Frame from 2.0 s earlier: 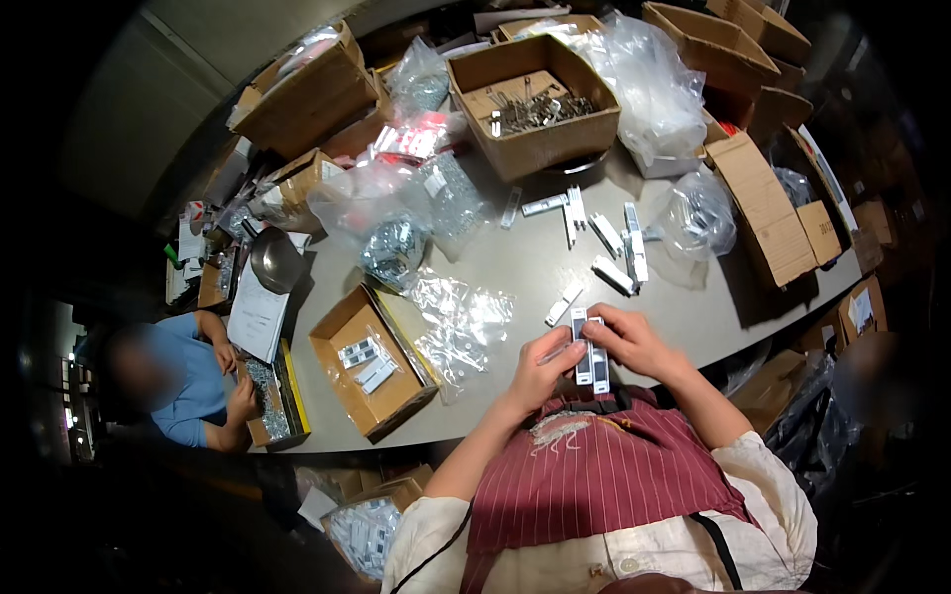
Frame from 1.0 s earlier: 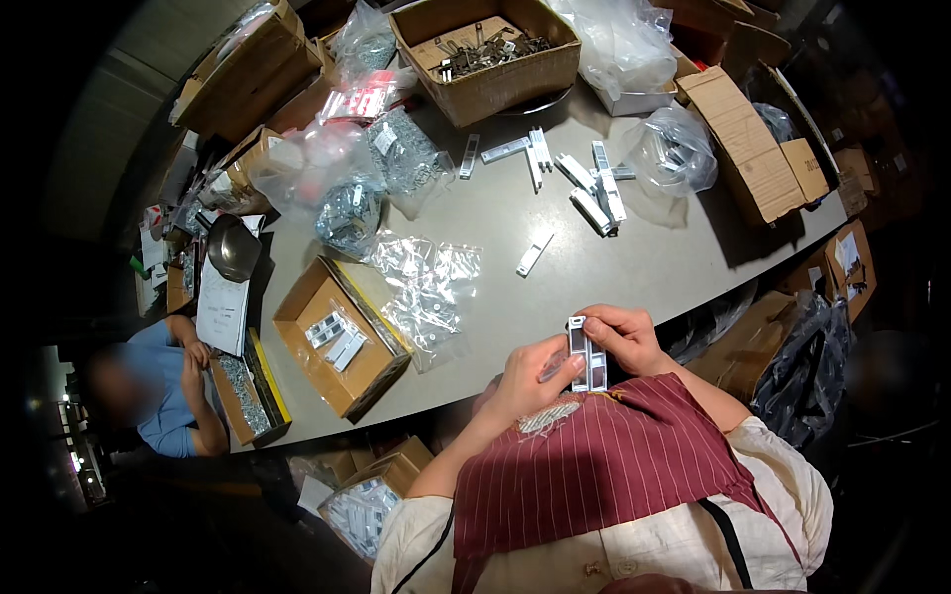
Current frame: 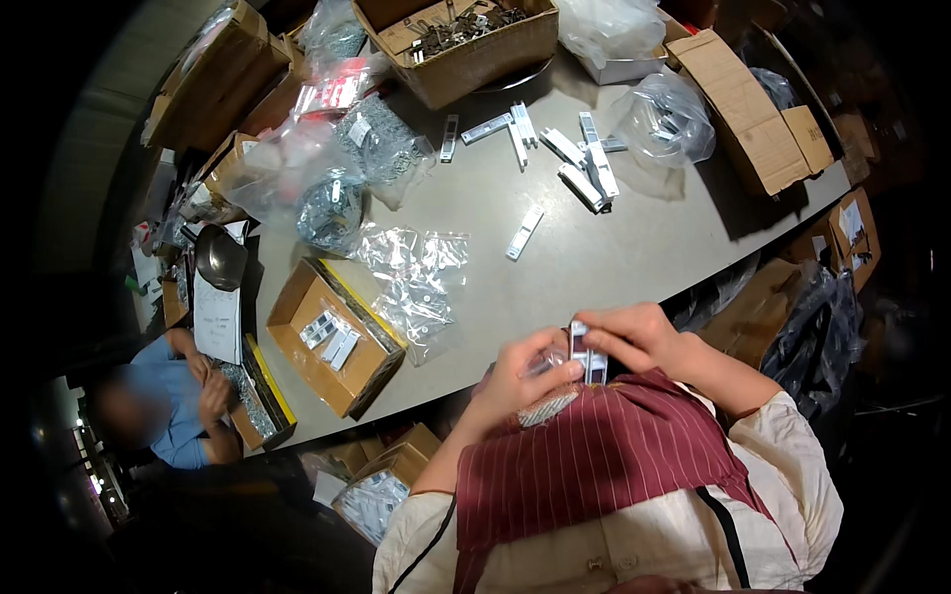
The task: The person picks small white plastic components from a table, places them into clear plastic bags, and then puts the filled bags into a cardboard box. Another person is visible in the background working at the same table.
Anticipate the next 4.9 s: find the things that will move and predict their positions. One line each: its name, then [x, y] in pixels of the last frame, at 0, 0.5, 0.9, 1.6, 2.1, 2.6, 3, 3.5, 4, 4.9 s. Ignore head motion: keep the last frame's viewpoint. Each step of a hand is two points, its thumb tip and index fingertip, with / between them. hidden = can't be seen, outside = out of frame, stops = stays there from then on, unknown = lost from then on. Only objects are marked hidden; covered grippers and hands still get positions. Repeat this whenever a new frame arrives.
pair of white plastic components: [587, 353] [547, 224] [510, 245] [515, 315] [498, 302] [435, 354] [346, 368] [345, 351] stops
small clear zip bag: [545, 361] [447, 298] [501, 297] [511, 313] [497, 297] [432, 350] [343, 366] [345, 348] stops
pair of white plastic components: [581, 187] [581, 187] [581, 187] [581, 187] [581, 187] [581, 187] [581, 187] [581, 187] [581, 187] [558, 201]
small clear zip bag: hidden hidden hidden hidden hidden hidden hidden hidden [492, 288] [518, 266]
left hand: [572, 364]/[572, 352] [481, 279]/[491, 285] [548, 297]/[548, 277] [527, 303]/[538, 261] [451, 289]/[454, 279] [402, 352]/[398, 351] [307, 378]/[307, 376] [389, 306]/[375, 289] [505, 289]/[484, 292] [536, 268]/[524, 260]
right hand: [591, 344]/[576, 321] [579, 203]/[556, 180] [541, 226]/[518, 199] [520, 294]/[507, 272] [498, 281]/[499, 268] [422, 347]/[414, 340] [418, 318]/[416, 304] [463, 258]/[453, 250] [550, 299]/[511, 288] [574, 207]/[573, 190]

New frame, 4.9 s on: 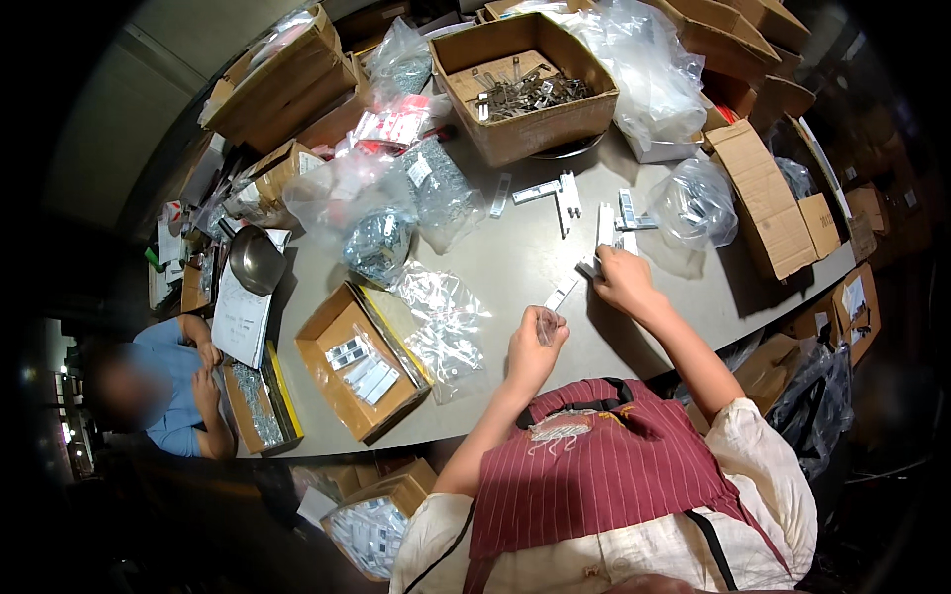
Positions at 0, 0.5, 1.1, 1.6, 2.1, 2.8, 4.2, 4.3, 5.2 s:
pair of white plastic components: [591, 270] [589, 327] [594, 345] [603, 352] [605, 351] [606, 344] [573, 393] [571, 395] [545, 359]
small clear zip bag: [547, 325] [556, 331] [556, 355] [556, 367] [569, 366] [598, 375] [561, 378] [559, 380] [538, 345]
left hand: [563, 330]/[554, 320] [582, 338]/[570, 329] [584, 352]/[571, 345] [588, 363]/[573, 362] [594, 371]/[580, 363] [630, 397]/[625, 388] [575, 354]/[590, 340] [574, 359]/[589, 337] [515, 336]/[517, 324]
right hand: [604, 277]/[605, 261] [584, 313]/[576, 297] [589, 337]/[585, 322] [600, 335]/[594, 326] [592, 340]/[594, 330] [589, 338]/[576, 311] [565, 343]/[549, 336] [570, 349]/[551, 340] [554, 333]/[560, 323]

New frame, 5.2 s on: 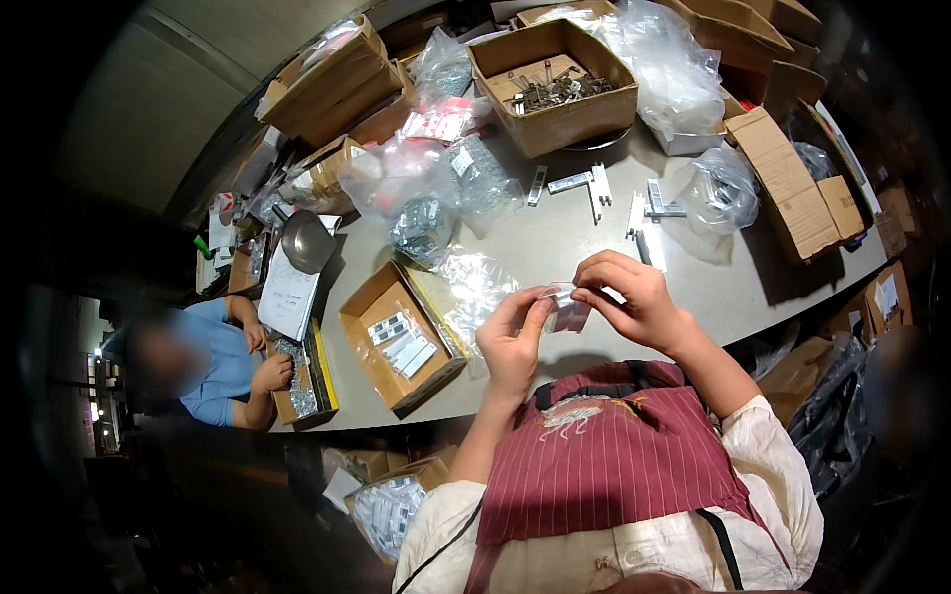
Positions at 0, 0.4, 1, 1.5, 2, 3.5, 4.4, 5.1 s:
pair of white plastic components: [568, 312] [543, 314] [508, 334] [514, 345] [524, 342] [425, 351] [393, 331] [393, 331]
small clear zip bag: [565, 307] [540, 314] [506, 332] [510, 341] [520, 334] [422, 351] [393, 331] [393, 331]
small clear zip bag: hidden hidden hidden hidden hidden hidden [531, 335] [574, 311]
left hand: [543, 300]/[546, 290] [528, 315]/[527, 311] [478, 330]/[478, 326] [482, 336]/[482, 326] [514, 347]/[516, 325] [389, 347]/[389, 346] [523, 339]/[519, 329] [580, 327]/[569, 298]
right hand: [578, 294]/[584, 284] [547, 321]/[546, 300] [530, 339]/[523, 326] [529, 341]/[525, 326] [522, 303]/[533, 306] [507, 324]/[508, 311] [549, 330]/[539, 317] [609, 348]/[573, 325]

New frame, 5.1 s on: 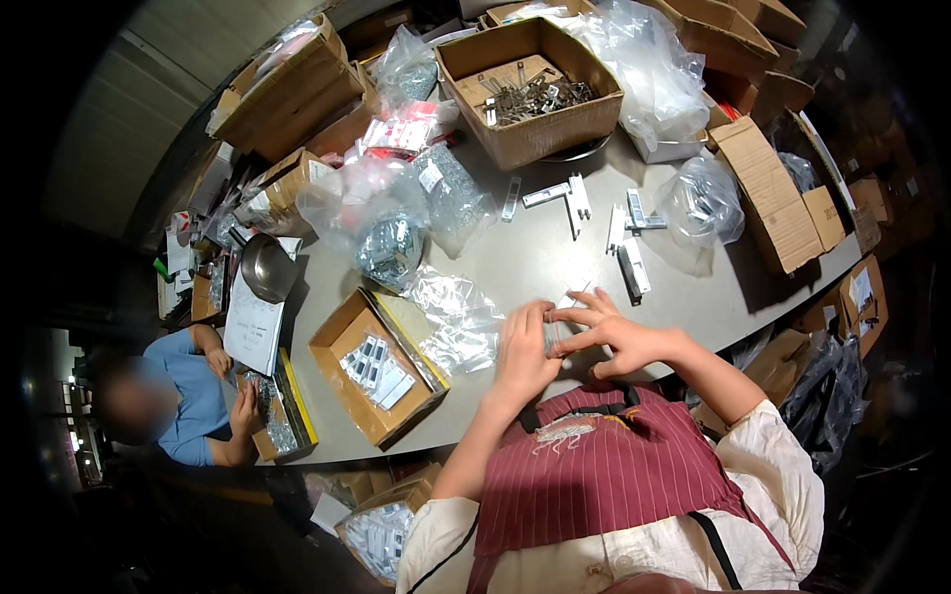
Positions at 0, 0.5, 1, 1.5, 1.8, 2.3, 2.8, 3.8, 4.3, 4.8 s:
pair of white plastic components: [617, 229] [616, 232] [578, 305] [587, 329] [592, 334] [593, 338] [593, 332] [585, 331] [568, 385] [560, 395]
small clear zip bag: [557, 334] [534, 334] [551, 316] [548, 342] [549, 345] [549, 349] [565, 352] [584, 359] [564, 379] [558, 385]
left hand: [564, 348]/[551, 320] [551, 335]/[535, 319] [580, 318]/[567, 305] [579, 338]/[575, 330] [584, 343]/[581, 336] [585, 346]/[583, 339] [594, 351]/[593, 340] [606, 361]/[609, 337] [584, 364]/[598, 338] [574, 376]/[579, 332]
right hand: [596, 372]/[558, 351] [607, 228]/[614, 217] [583, 293]/[575, 277] [593, 309]/[584, 297] [598, 312]/[587, 299] [594, 315]/[589, 299] [589, 313]/[584, 297] [591, 316]/[586, 299] [590, 367]/[570, 346] [573, 357]/[567, 349]

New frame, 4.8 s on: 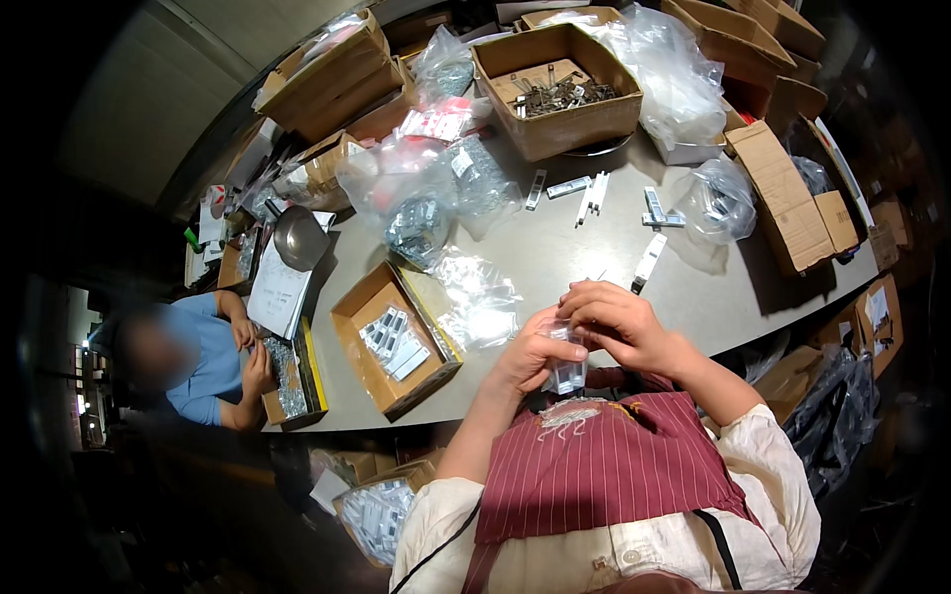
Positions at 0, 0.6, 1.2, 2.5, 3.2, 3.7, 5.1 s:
pair of white plastic components: [566, 365] [578, 333] [531, 331] [389, 334] [396, 374] stops
small clear zip bag: [565, 358] [574, 326] [528, 328] [387, 335] [396, 372] stops
small clear zip bag: hidden hidden hidden hidden [524, 318] [555, 307] [546, 311]
white plastic component: [568, 187] [568, 187] [568, 187] [568, 187] [568, 187] [568, 187] [543, 199]
left hand: [581, 349]/[589, 310] [577, 346]/[578, 330] [517, 317]/[514, 314] [372, 339]/[365, 332] [535, 328]/[522, 328] [550, 325]/[545, 307] [524, 315]/[528, 300]
right hand: [581, 329]/[575, 320] [587, 303]/[585, 294] [549, 320]/[546, 300] [502, 298]/[501, 274] [569, 328]/[542, 316] [589, 349]/[553, 329] [561, 201]/[542, 190]

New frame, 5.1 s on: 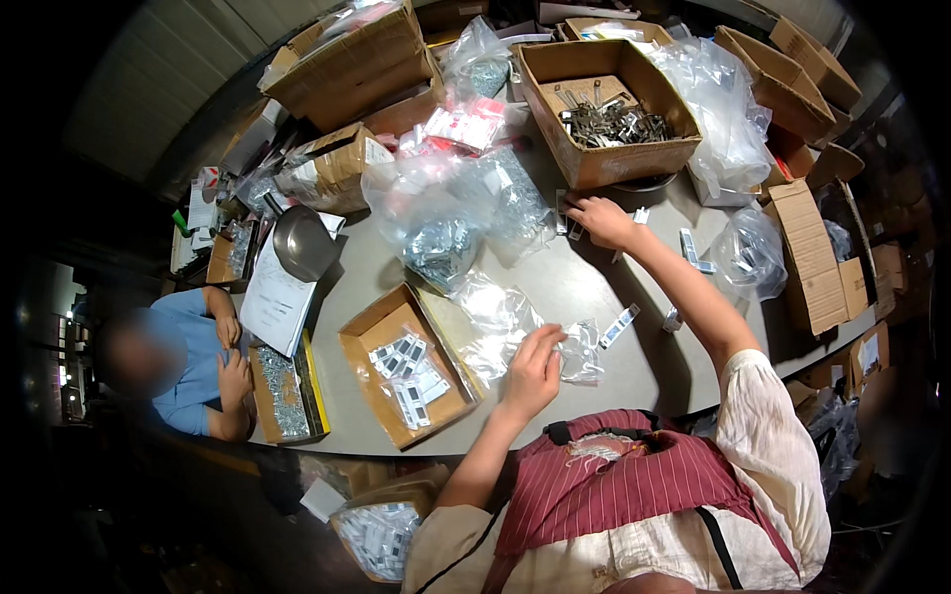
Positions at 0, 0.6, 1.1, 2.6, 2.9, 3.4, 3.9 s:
small clear zip bag: [578, 352] [577, 356] [575, 360] [560, 389] [553, 385] [542, 380] [556, 373]
white plastic component: [562, 212] [578, 320] [610, 324] [609, 332] [610, 333] [612, 334] [601, 329]
white plastic component: [618, 325] [618, 325] [618, 325] [611, 346] [612, 346] [615, 349] [604, 346]
white plastic component: [578, 226] [617, 255] stops
left hand: [554, 353]/[560, 338] [554, 341]/[563, 327] [559, 391]/[568, 370] [587, 340]/[580, 322] [593, 342]/[587, 318] [535, 402]/[546, 379] [551, 379]/[552, 369]
right hand: [593, 228]/[574, 213] [598, 318]/[592, 309] [633, 338]/[625, 317] [624, 349]/[623, 318] [625, 358]/[619, 318] [631, 366]/[626, 327] [602, 362]/[596, 329]

